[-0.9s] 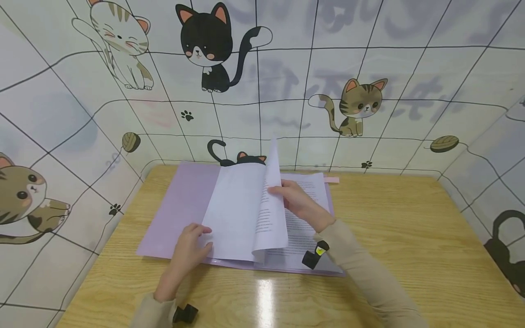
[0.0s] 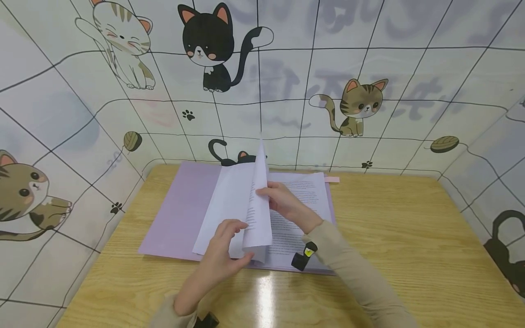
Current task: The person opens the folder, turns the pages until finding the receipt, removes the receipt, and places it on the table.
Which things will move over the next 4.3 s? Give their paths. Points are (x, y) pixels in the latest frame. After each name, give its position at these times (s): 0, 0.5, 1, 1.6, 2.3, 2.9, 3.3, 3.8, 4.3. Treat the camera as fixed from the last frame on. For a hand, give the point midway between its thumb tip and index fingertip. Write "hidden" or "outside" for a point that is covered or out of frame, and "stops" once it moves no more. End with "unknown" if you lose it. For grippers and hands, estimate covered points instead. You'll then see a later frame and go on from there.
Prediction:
white page with small print: (258, 204) (255, 204) (250, 206) (244, 205) (237, 209) stops
white page with small print: (294, 230) (294, 230) (294, 230) (294, 230) (294, 230) (294, 230) (294, 230) (294, 230) (301, 214)
left hand: (252, 241) (250, 237) (237, 234) (218, 234) (207, 233) (207, 238) (206, 242) stops
right hand: (258, 189) (253, 191) (252, 193) (269, 191) (286, 191) (297, 189) (305, 187) (322, 177) (330, 169)

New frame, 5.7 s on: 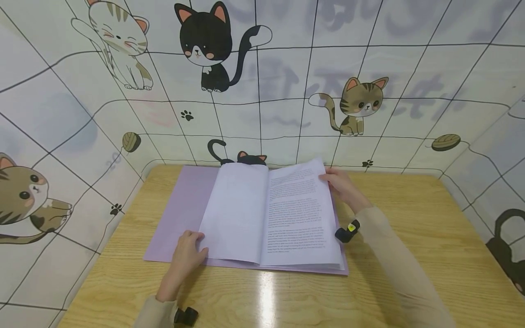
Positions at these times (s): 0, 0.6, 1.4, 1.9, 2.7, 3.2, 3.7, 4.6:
white page with small print: (299, 214) (297, 211) (294, 208) (288, 205) (271, 200) (262, 202) (255, 203) (251, 207)
left hand: (207, 245) (207, 245) (207, 244) (207, 244) (207, 244) (208, 243) (224, 240) (238, 241)
right hand: (322, 175) (314, 176) (302, 181) (293, 182) (271, 184) (262, 184) (257, 184) (250, 184)

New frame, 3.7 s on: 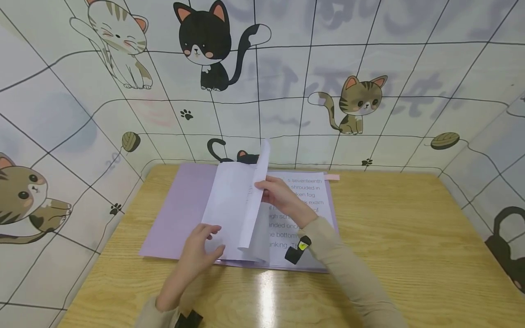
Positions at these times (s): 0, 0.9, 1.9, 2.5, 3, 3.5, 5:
white page with small print: (255, 202) (250, 205) (244, 207) (236, 207) (235, 210) stops
left hand: (224, 239) (238, 240) (217, 234) (202, 232) (202, 237) (203, 243) (206, 246)
right hand: (256, 183) (250, 183) (249, 186) (268, 187) (284, 187) (299, 187) (330, 172)

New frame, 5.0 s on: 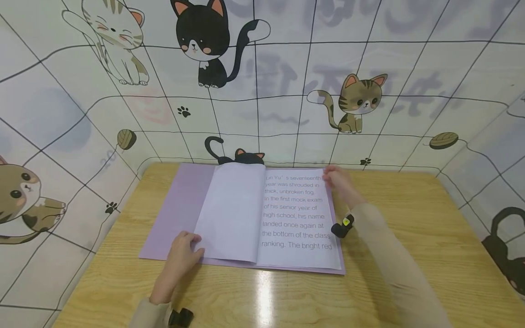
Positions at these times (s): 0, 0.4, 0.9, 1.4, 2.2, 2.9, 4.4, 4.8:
white page with large print: (297, 217) (296, 214) (296, 210) (297, 207) (297, 208) (295, 202) (280, 193) (275, 194)
left hand: (203, 246) (203, 246) (203, 244) (203, 244) (204, 244) (204, 245) (208, 240) (223, 235)
right hand: (328, 171) (328, 170) (326, 168) (324, 172) (313, 182) (305, 183) (278, 174) (273, 174)

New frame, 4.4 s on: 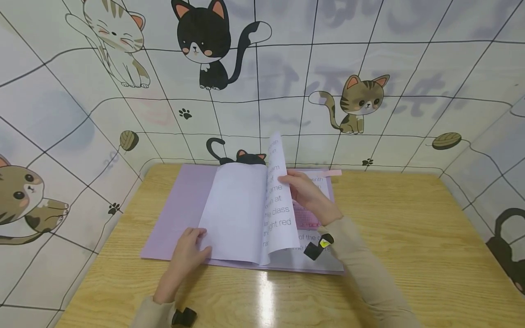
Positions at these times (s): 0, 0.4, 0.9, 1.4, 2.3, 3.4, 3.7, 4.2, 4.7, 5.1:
white page with large print: (281, 200) (276, 199) (267, 200) (257, 200) (251, 203) (239, 207) (236, 208) (235, 211) stops
left hand: (210, 241) (225, 237) (242, 240) (252, 242) (234, 234) (207, 234) (205, 236) (202, 236) (202, 242) (202, 246)
right hand: (279, 175) (275, 175) (267, 176) (260, 177) (257, 181) (274, 187) (280, 188) (291, 192) (305, 193) (314, 193)

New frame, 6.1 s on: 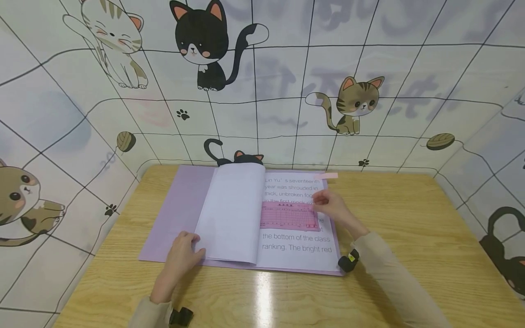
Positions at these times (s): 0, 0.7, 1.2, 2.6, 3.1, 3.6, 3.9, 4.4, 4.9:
pink paper receipt: (290, 216) (290, 216) (290, 216) (290, 217) (291, 215) (294, 211) (298, 210) (308, 210) (322, 210)
right hand: (316, 203) (312, 208) (312, 210) (311, 207) (312, 207) (317, 203) (323, 202) (332, 202) (346, 201)

